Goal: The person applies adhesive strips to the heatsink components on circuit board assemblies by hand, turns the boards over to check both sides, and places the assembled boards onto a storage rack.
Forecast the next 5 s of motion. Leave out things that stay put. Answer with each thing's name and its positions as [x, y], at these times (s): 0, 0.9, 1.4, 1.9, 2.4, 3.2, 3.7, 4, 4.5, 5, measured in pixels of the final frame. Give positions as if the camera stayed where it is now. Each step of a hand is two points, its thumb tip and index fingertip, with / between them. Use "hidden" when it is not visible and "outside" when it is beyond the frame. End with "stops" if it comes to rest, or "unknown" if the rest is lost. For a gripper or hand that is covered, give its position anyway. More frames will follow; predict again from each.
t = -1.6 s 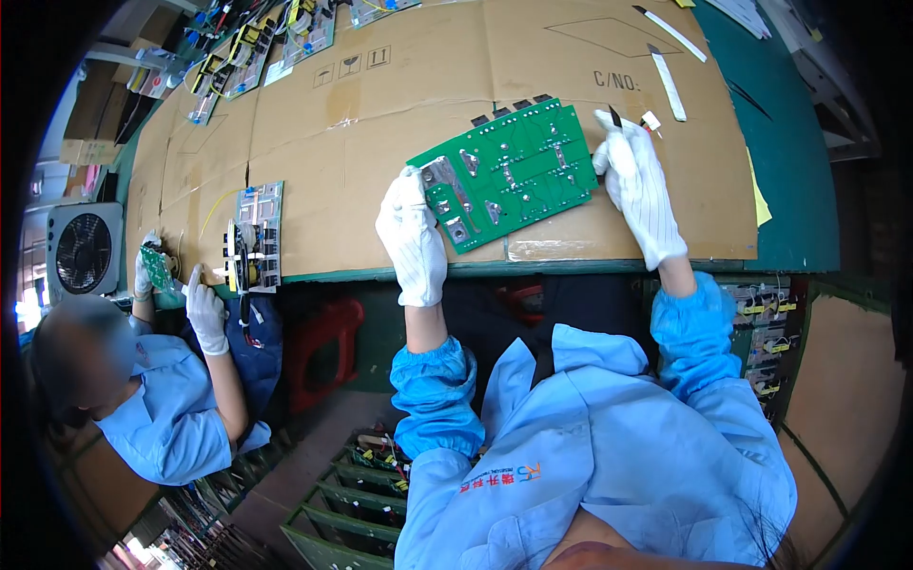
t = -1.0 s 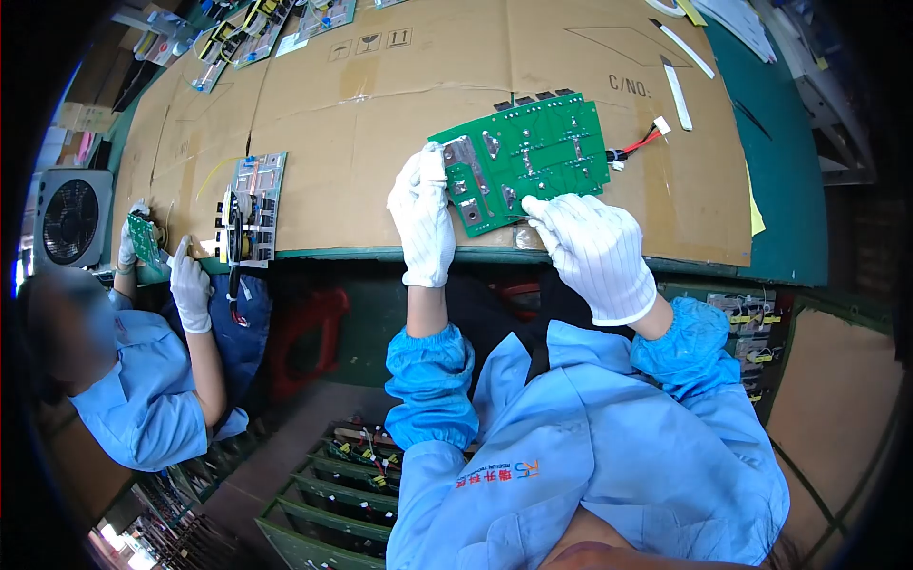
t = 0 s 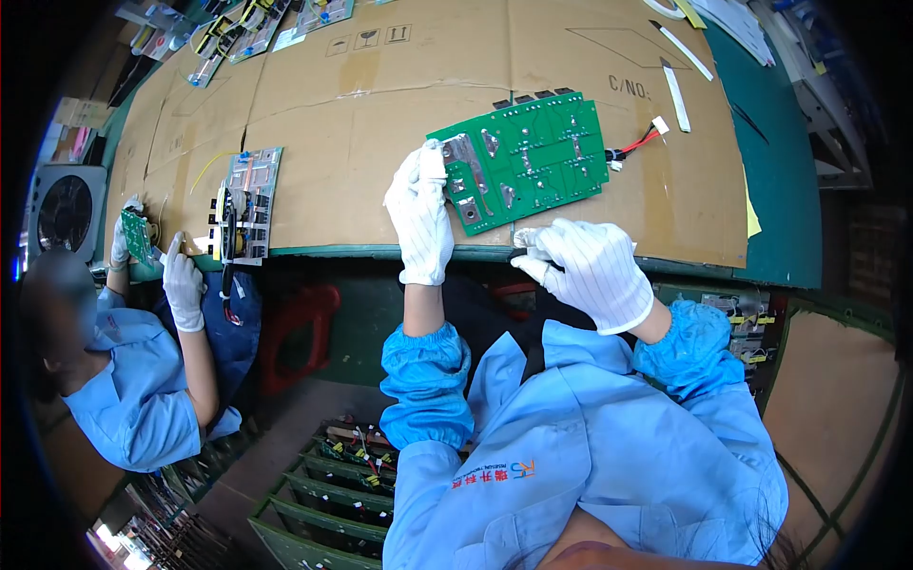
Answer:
green circuit board assembly with heatsinks and red-black cable: [519, 161] [523, 159] [523, 158] [521, 159] [522, 161] [523, 153] [524, 157] [523, 161] [535, 163] [549, 155]
flat blade with white-wrapped handle: hidden [560, 291] [574, 238] [572, 239] [571, 239] [571, 238] [570, 238] [569, 238] [577, 241] [662, 252]
left hand: [430, 148]/[444, 149] [405, 149]/[438, 175] [407, 151]/[438, 170] [402, 151]/[437, 173] [403, 150]/[438, 166] [416, 144]/[442, 158] [435, 161]/[450, 155] [440, 164]/[451, 159] [459, 163]/[461, 151] [483, 150]/[470, 134]
right hand: [521, 264]/[541, 250] [566, 273]/[563, 266] [587, 227]/[591, 218] [586, 226]/[592, 220] [581, 228]/[588, 216] [580, 230]/[588, 219] [581, 229]/[588, 219] [586, 229]/[590, 222] [594, 236]/[596, 222] [666, 253]/[667, 239]

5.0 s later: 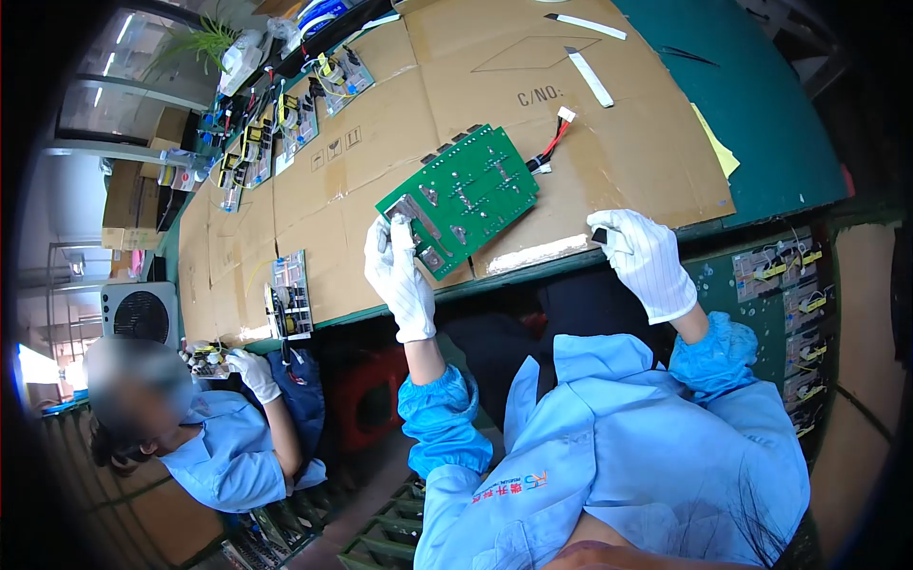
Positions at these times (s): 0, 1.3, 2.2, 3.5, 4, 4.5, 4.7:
flat blade with white-wrapped handle: [601, 237] [576, 183] stops
right hand: [607, 236]/[600, 222] [558, 207]/[534, 182] stops

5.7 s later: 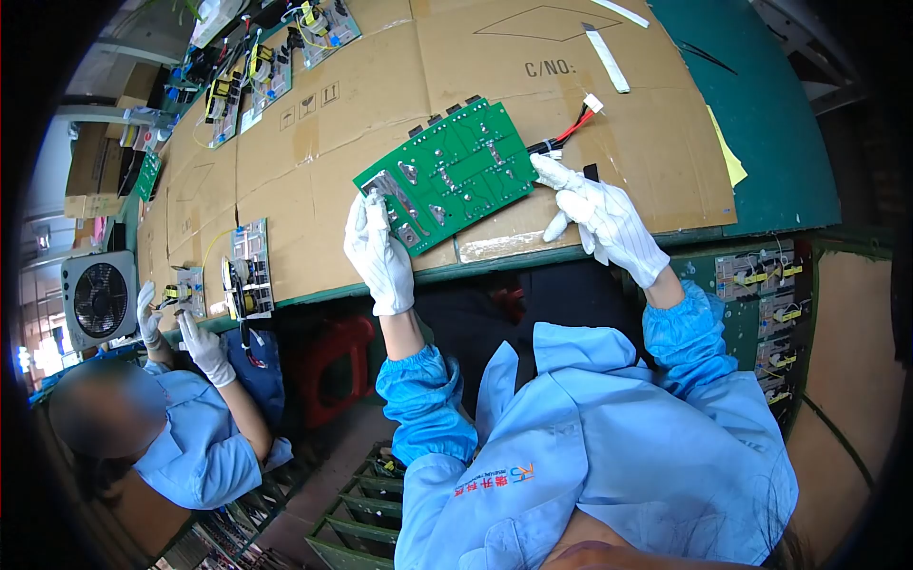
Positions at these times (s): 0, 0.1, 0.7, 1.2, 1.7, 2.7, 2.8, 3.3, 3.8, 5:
green circuit board assembly with heatsinks and red-black cable: [447, 177] [447, 177] [448, 177] [446, 177] [445, 178] [446, 178] [445, 178] [444, 178] [533, 160] [781, 299]
flat blade with white-wrapped handle: [591, 174] [591, 174] [594, 175] [592, 174] [592, 173] [593, 173] [592, 173] [591, 172] [700, 162] hidden
left hand: [382, 217]/[375, 185] [383, 219]/[377, 184] [380, 202]/[380, 184] [378, 199]/[381, 182] [375, 200]/[383, 185] [343, 210]/[379, 188] [345, 209]/[382, 190] [383, 205]/[381, 184] [509, 224]/[511, 176] [655, 322]/[676, 300]
right hand: [566, 193]/[539, 166] [567, 193]/[540, 166] [568, 194]/[541, 159] [566, 194]/[541, 160] [567, 193]/[539, 159] [568, 192]/[540, 157] [568, 191]/[541, 156] [567, 193]/[539, 159] [669, 164]/[642, 139] [787, 298]/[775, 299]

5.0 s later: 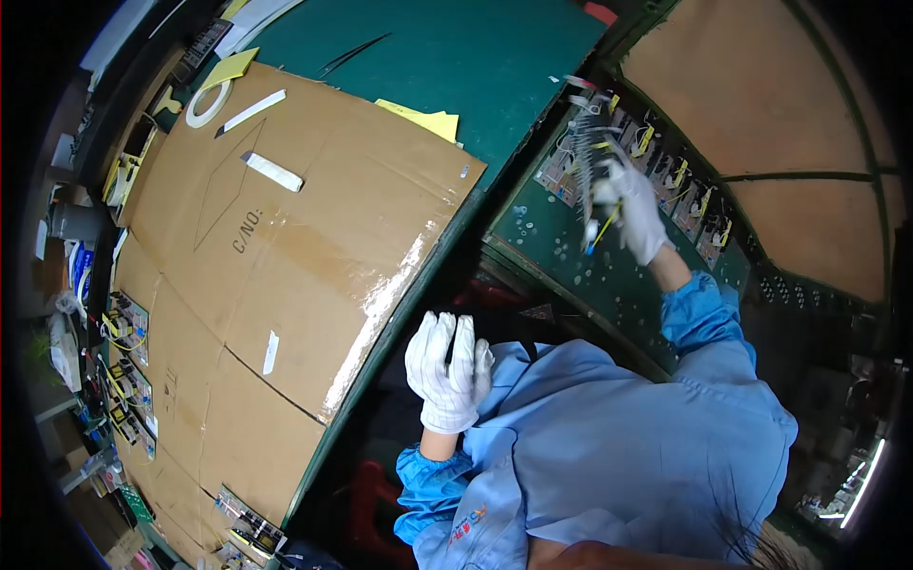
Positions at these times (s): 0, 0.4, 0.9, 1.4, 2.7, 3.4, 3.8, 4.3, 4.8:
green circuit board assembly with heatsinks and red-black cable: [596, 171] [616, 228] [604, 198] [617, 202] hidden hidden hidden hidden hidden
green circuit board assembly with heatsinks and red-black cable: [128, 328] [128, 328] [128, 328] [128, 328] [138, 322] [310, 387] [312, 380] [304, 398] [305, 403]
left hand: [477, 342]/[468, 319] [476, 315]/[470, 287] [472, 304]/[465, 278] [452, 326]/[434, 298] [280, 465]/[257, 462] [300, 465]/[272, 459] [337, 453]/[294, 445] [299, 513]/[266, 487] [322, 494]/[315, 492]
right hand: [599, 166]/[593, 175] [621, 207]/[630, 223] [608, 182]/[623, 194] [615, 178]/[613, 194] [128, 338]/[123, 313] [326, 390]/[269, 394] [330, 320]/[290, 303] [291, 387]/[263, 401] [313, 436]/[298, 439]

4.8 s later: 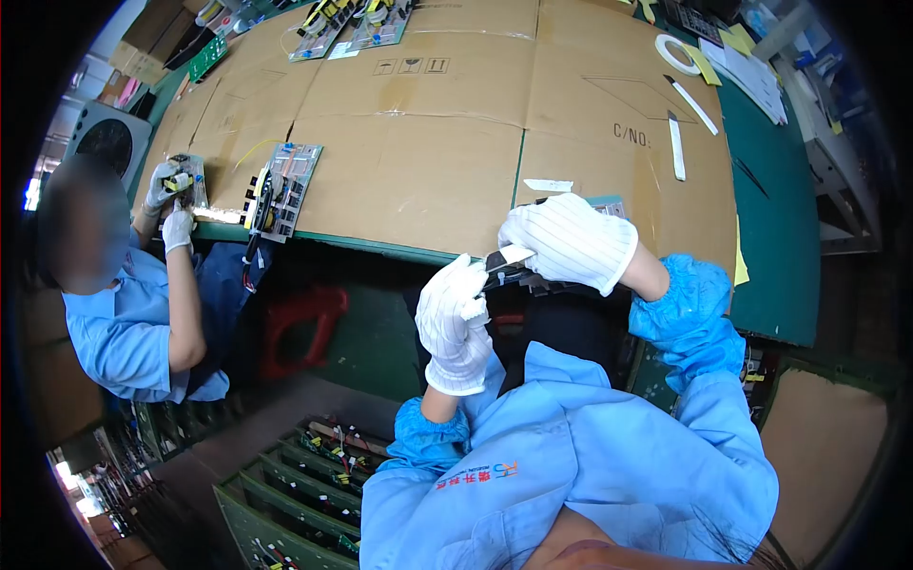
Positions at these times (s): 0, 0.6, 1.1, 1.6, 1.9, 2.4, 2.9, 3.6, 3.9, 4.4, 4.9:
flat blade with white-wrapped handle: hidden hidden [633, 231] [612, 341] [599, 267] [579, 189] [570, 179] [637, 315] [599, 285] [594, 290] [594, 293]
left hand: [477, 290]/[481, 281] [470, 290]/[467, 276] [468, 284]/[463, 265] [465, 283]/[462, 265] [446, 248]/[408, 223] [534, 203]/[540, 185] [535, 197]/[533, 189] [555, 324]/[581, 300] [548, 296]/[564, 271] [542, 296]/[559, 287] [546, 299]/[553, 293]
right hand: [526, 259]/[516, 244] [510, 218]/[494, 209] [576, 225]/[570, 208] [576, 296]/[576, 269] [614, 229]/[608, 203] [573, 205]/[576, 190] [569, 194]/[585, 191] [624, 293]/[626, 265] [582, 301]/[582, 269] [575, 302]/[575, 276] [577, 304]/[577, 281]

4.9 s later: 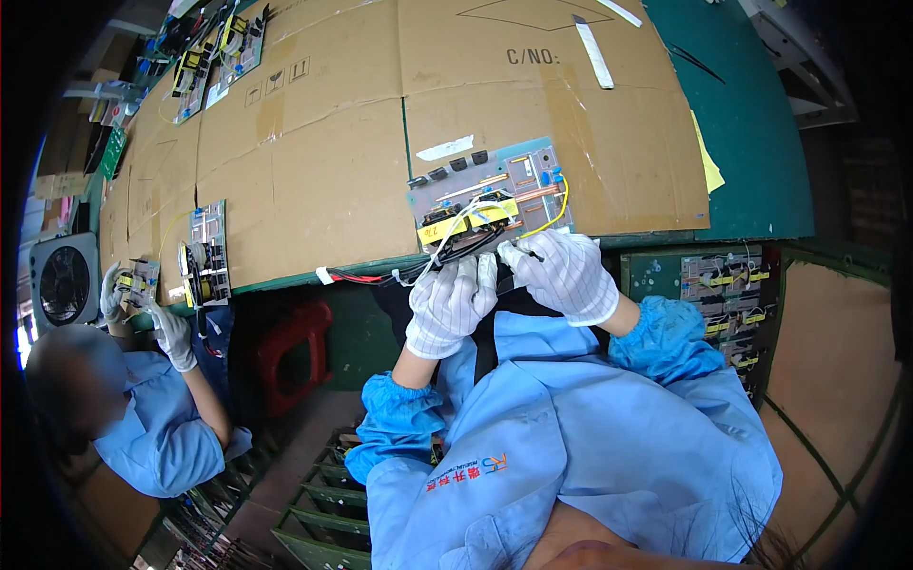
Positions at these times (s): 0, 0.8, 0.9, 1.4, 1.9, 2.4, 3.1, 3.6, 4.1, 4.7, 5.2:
green circuit board assembly with heatsinks and red-black cable: [489, 199] [479, 236] [479, 235] [485, 229] [481, 229] [478, 227] [481, 231] [479, 230] [482, 222] [479, 216] [491, 219]
flat blade with white-wrapped handle: [531, 255] [571, 209] [575, 208] [581, 185] [583, 192] [581, 194] [576, 189] [545, 194] [548, 194] [549, 243] [588, 269]
left hand: [481, 275]/[485, 269] [413, 271]/[425, 249] [412, 275]/[427, 248] [419, 277]/[431, 244] [425, 274]/[430, 245] [427, 273]/[432, 244] [433, 261]/[424, 239] [420, 267]/[417, 236] [487, 299]/[422, 259] [512, 297]/[453, 231] [514, 299]/[455, 236]
right hand: [517, 271]/[506, 249] [576, 205]/[557, 192] [572, 206]/[550, 195] [561, 216]/[549, 206] [551, 214]/[546, 204] [548, 206]/[532, 187] [555, 207]/[538, 192] [559, 202]/[547, 176] [568, 202]/[546, 170] [566, 251]/[555, 228] [560, 273]/[563, 252]

